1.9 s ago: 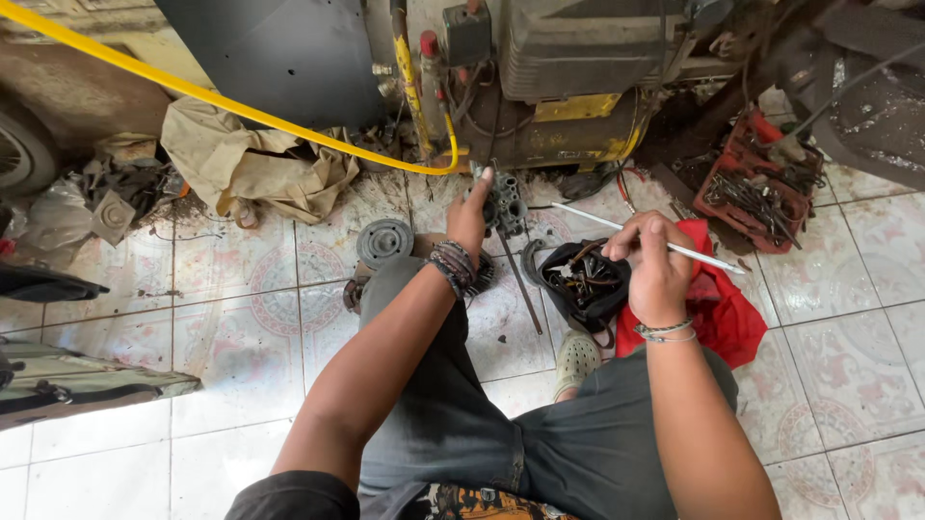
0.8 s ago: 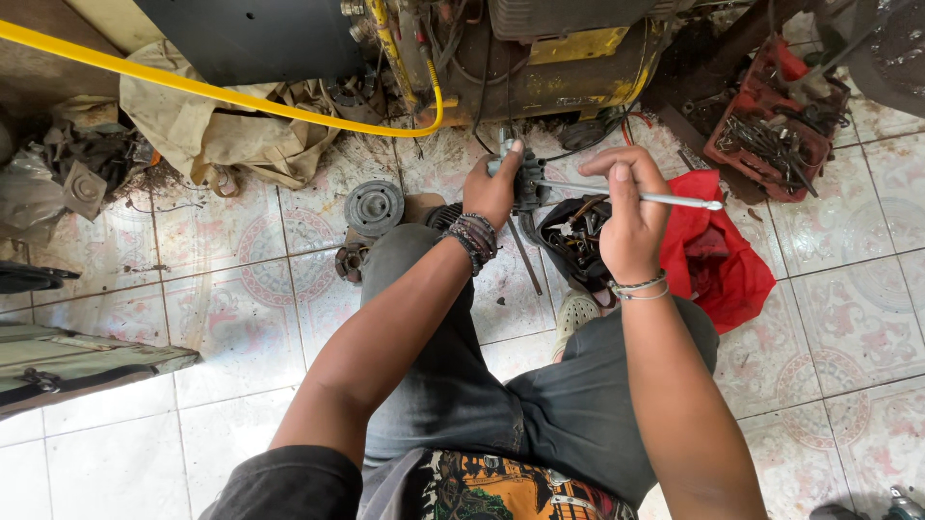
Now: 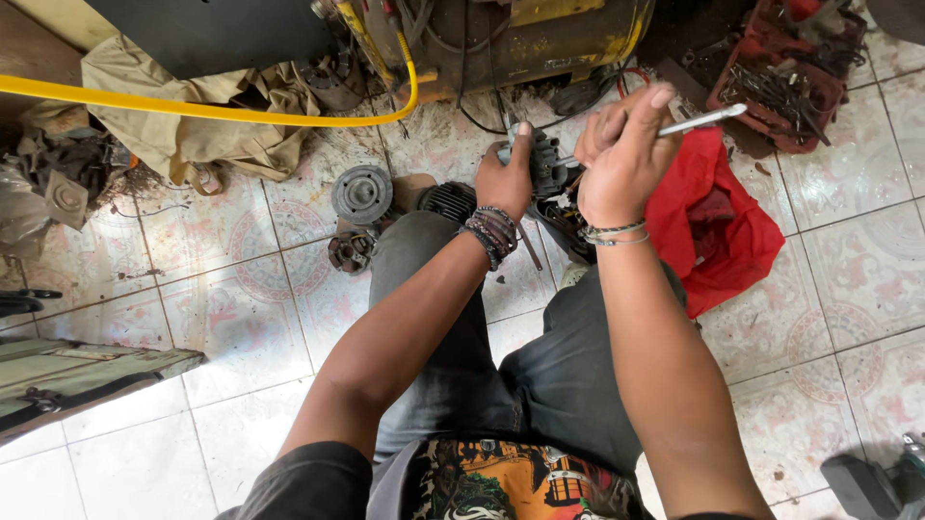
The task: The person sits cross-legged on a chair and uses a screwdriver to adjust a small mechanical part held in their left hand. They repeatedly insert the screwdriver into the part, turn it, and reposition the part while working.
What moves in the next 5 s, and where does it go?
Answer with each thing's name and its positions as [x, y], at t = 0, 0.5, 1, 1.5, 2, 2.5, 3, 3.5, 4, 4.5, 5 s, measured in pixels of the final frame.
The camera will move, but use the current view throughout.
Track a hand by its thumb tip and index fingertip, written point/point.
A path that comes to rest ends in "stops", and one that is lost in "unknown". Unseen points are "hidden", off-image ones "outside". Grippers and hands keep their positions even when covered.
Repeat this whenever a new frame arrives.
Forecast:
grey metal carburetor body: [543, 165] [545, 174] [511, 153] [506, 148] [505, 152] [499, 147] [509, 165] [545, 196] [516, 174] [505, 165] [519, 160]
long silver screwdriver shaft: [656, 134] [670, 137] [637, 162] [599, 229] [543, 212] [534, 204] [629, 186] [590, 126] [498, 81] [481, 83] [493, 72]
pliers with purple handles: [582, 183] [582, 183] [582, 183] [582, 183] [582, 183] [582, 183] [582, 183] [582, 183] [582, 183] [591, 183] [602, 162]
left hand: [525, 128]/[502, 142] [532, 129]/[505, 151] [507, 112]/[485, 131] [517, 125]/[492, 136] [526, 144]/[495, 142] [521, 139]/[483, 147] [520, 133]/[493, 137] [539, 164]/[551, 178] [499, 142]/[514, 147] [490, 140]/[496, 151] [513, 126]/[518, 140]
right hand: [664, 93]/[614, 130] [681, 108]/[627, 145] [627, 143]/[591, 153] [584, 217]/[560, 193] [559, 229]/[535, 200] [585, 242]/[540, 194] [624, 179]/[607, 167] [580, 141]/[573, 144] [602, 187]/[610, 189] [596, 211]/[595, 208] [616, 175]/[621, 181]

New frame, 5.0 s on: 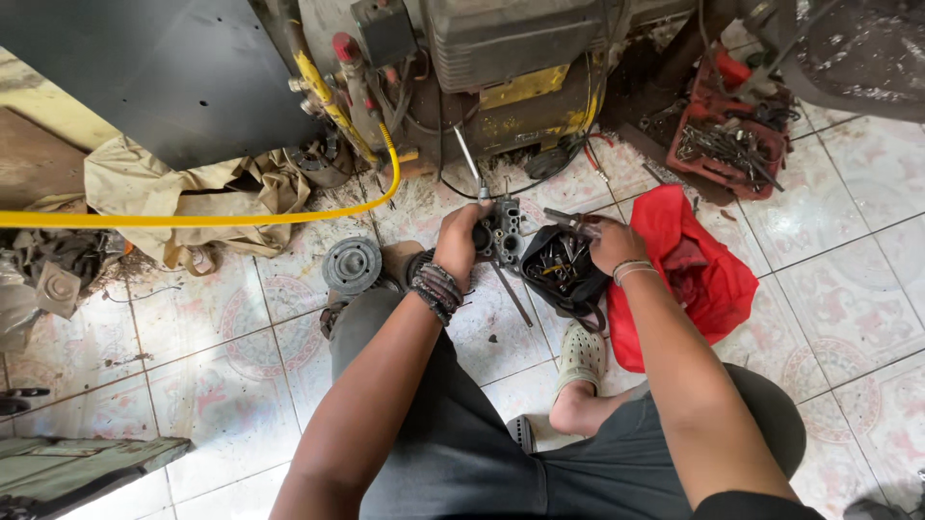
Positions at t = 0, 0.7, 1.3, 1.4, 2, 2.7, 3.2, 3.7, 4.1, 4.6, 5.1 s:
grey metal carburetor body: [499, 231] [507, 288] [506, 297] [509, 297] [519, 293] [521, 286] [521, 285] [515, 280] [493, 242] [518, 250] [513, 269]
long silver screwdriver shaft: [468, 157] [523, 198] [540, 219] [542, 219] [546, 222] [544, 214] [540, 214] [558, 200] [639, 158] [529, 207] [531, 222]
pliers with purple handles: [578, 224] [585, 250] [567, 259] [568, 260] [573, 254] [568, 248] [564, 252] [583, 240] [662, 197] [597, 233] [576, 278]
left hand: [490, 202]/[496, 213] [502, 262]/[513, 256] [508, 284]/[516, 288] [510, 287]/[515, 290] [531, 311]/[528, 282] [535, 308]/[533, 269] [531, 306]/[529, 269] [531, 299]/[529, 264] [479, 228]/[485, 226] [505, 231]/[521, 207] [504, 255]/[527, 183]
right hand: [594, 234]/[599, 239] [590, 279]/[584, 275] [592, 291]/[589, 286] [596, 292]/[591, 287] [603, 286]/[600, 276] [598, 272]/[594, 256] [593, 276]/[590, 258] [603, 264]/[603, 245] [651, 233]/[674, 205] [606, 256]/[584, 236] [576, 276]/[546, 261]

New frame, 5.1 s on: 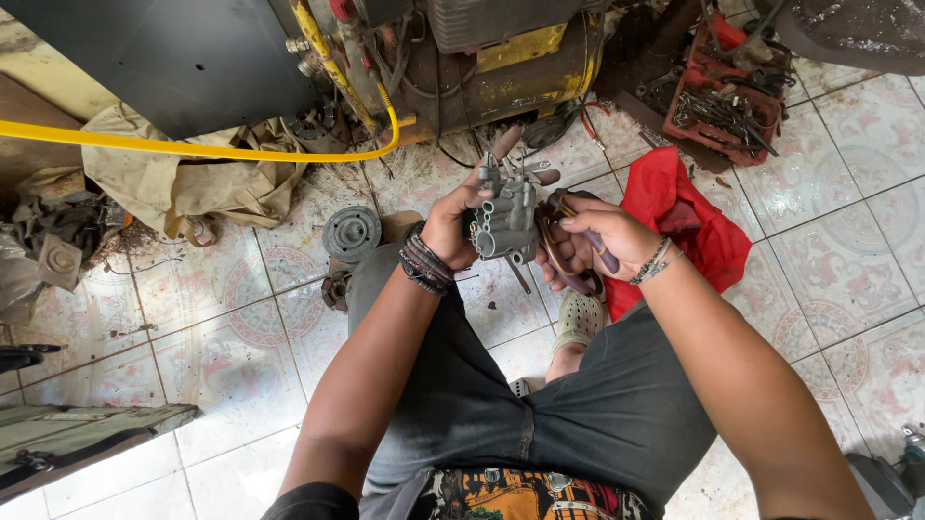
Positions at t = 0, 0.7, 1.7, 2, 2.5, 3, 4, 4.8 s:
grey metal carburetor body: [504, 211] [498, 199] [489, 187] [471, 191] [480, 200] [484, 209] [485, 233] [483, 240]
long silver screwdriver shaft: [522, 163] [527, 144] [639, 119] [611, 170] [614, 191] [608, 199] [600, 235] [588, 263]
pliers with purple handles: [567, 227] [542, 229] [619, 175] [591, 213] [593, 225] [591, 229] [587, 253] [578, 257]
left hand: [495, 194]/[518, 126] [481, 181]/[493, 152] [464, 142]/[473, 152] [452, 156]/[470, 159] [463, 153]/[490, 179] [471, 152]/[493, 179] [505, 185]/[504, 203] [526, 210]/[515, 229]
right hand: [566, 225]/[537, 212] [522, 271]/[535, 183] [622, 226]/[623, 172] [607, 238]/[599, 192] [613, 244]/[606, 199] [614, 247]/[609, 204] [610, 258]/[595, 221] [602, 241]/[589, 224]

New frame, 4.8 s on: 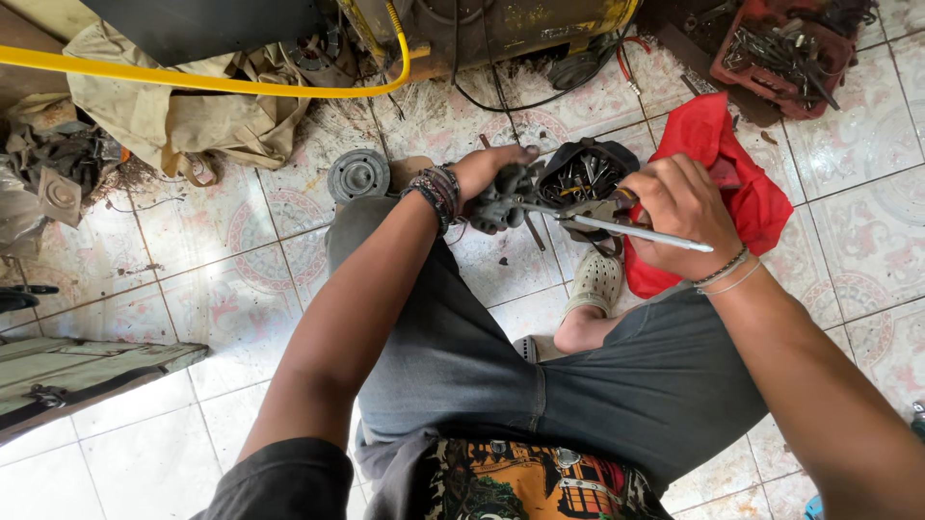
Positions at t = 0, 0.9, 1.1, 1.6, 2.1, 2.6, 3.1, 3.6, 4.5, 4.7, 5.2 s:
grey metal carburetor body: [502, 198] [472, 129] [475, 127] [475, 124] [483, 142] [495, 165] [482, 138] [482, 139] [490, 150] stops
long silver screwdriver shaft: [619, 228] [652, 108] [641, 106] [630, 107] [631, 118] [622, 174] [650, 117] [639, 124] [653, 147] stops
pliers with purple handles: [607, 221] [615, 162] [609, 163] [605, 162] [603, 173] [607, 199] [615, 170] [605, 176] [612, 192] stops
left hand: [552, 166]/[538, 186] [486, 125]/[454, 86] [483, 124]/[453, 85] [490, 130]/[460, 83] [470, 114]/[474, 94] [487, 123]/[512, 129] [461, 110]/[479, 95] [460, 111]/[476, 93] [474, 116]/[500, 107] [472, 112]/[496, 99] [467, 110]/[494, 103]
right hand: [636, 205]/[624, 185] [613, 224]/[621, 178] [606, 225]/[611, 180] [601, 226]/[600, 182] [611, 226]/[612, 172] [634, 224]/[629, 170] [616, 223]/[620, 168] [610, 223]/[615, 169] [622, 227]/[626, 174] stops

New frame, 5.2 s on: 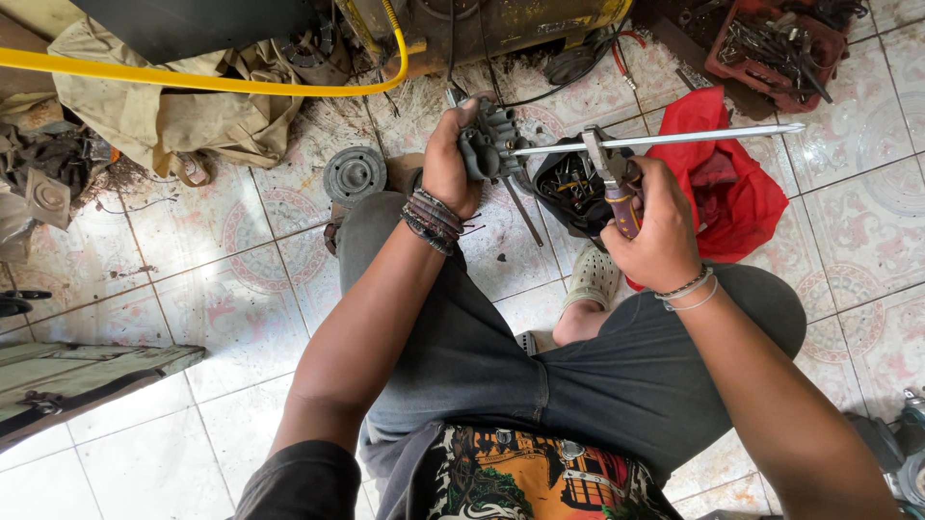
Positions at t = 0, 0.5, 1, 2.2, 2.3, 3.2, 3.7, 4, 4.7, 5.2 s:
grey metal carburetor body: [490, 140] [488, 141] [490, 140] [490, 141] [490, 141] [495, 160] [494, 145] [493, 144] [494, 160] [500, 173]
long silver screwdriver shaft: [656, 140] [652, 140] [655, 134] [656, 132] [655, 132] [653, 151] [665, 129] [664, 130] [656, 152] [651, 188]
pliers with purple handles: [613, 185] [611, 186] [613, 182] [613, 180] [613, 180] [613, 195] [619, 180] [617, 181] [612, 195] [618, 211]
left hand: [469, 105]/[496, 98] [468, 108]/[493, 99] [469, 106]/[493, 96] [469, 104]/[491, 97] [468, 104]/[492, 96] [485, 112]/[503, 127] [474, 104]/[498, 101] [473, 104]/[498, 101] [480, 114]/[501, 125] [497, 124]/[516, 144]

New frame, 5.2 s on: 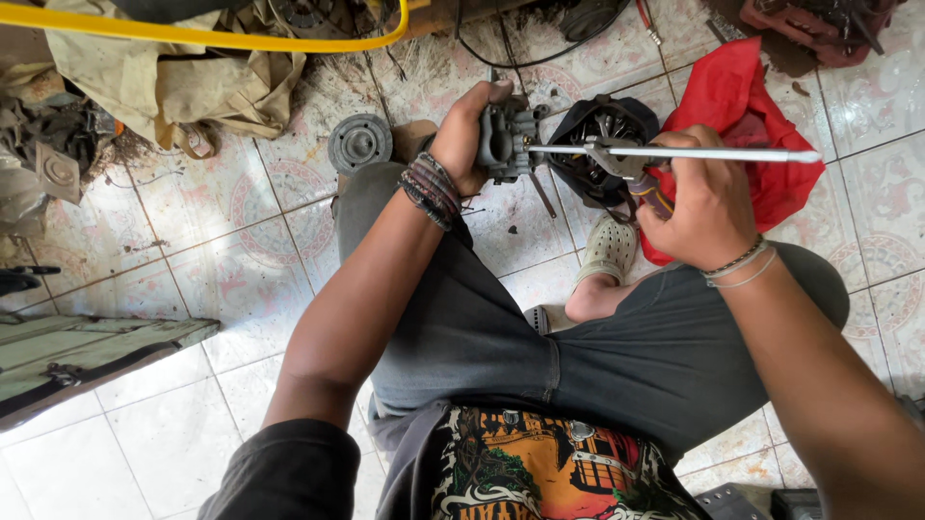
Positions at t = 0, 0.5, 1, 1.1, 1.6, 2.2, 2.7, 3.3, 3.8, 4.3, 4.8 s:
grey metal carburetor body: [507, 139] [477, 74] [489, 73] [491, 73] [491, 78] [497, 76] [502, 77] [495, 77] [492, 76] [491, 96] [503, 107]
long silver screwdriver shaft: [673, 152] [686, 57] [662, 62] [664, 62] [655, 66] [643, 75] [646, 75] [666, 69] [655, 66] [652, 77] [679, 28]
pliers with purple handles: [636, 178] [651, 123] [632, 126] [632, 127] [631, 124] [628, 130] [631, 129] [629, 130] [627, 124] [627, 138] [669, 88]
left hand: [503, 83]/[525, 105] [478, 62]/[458, 25] [506, 79]/[479, 28] [505, 80]/[481, 30] [510, 84]/[482, 31] [524, 84]/[490, 32] [529, 84]/[495, 32] [516, 77]/[487, 33] [506, 71]/[480, 31] [483, 65]/[484, 50] [492, 63]/[490, 74]
right hand: [660, 194]/[661, 148] [629, 199]/[633, 146] [619, 204]/[619, 161] [619, 205]/[618, 161] [613, 206]/[613, 163] [613, 196]/[606, 164] [611, 194]/[608, 165] [616, 204]/[616, 165] [610, 207]/[612, 163] [638, 195]/[639, 153] [649, 142]/[651, 110]

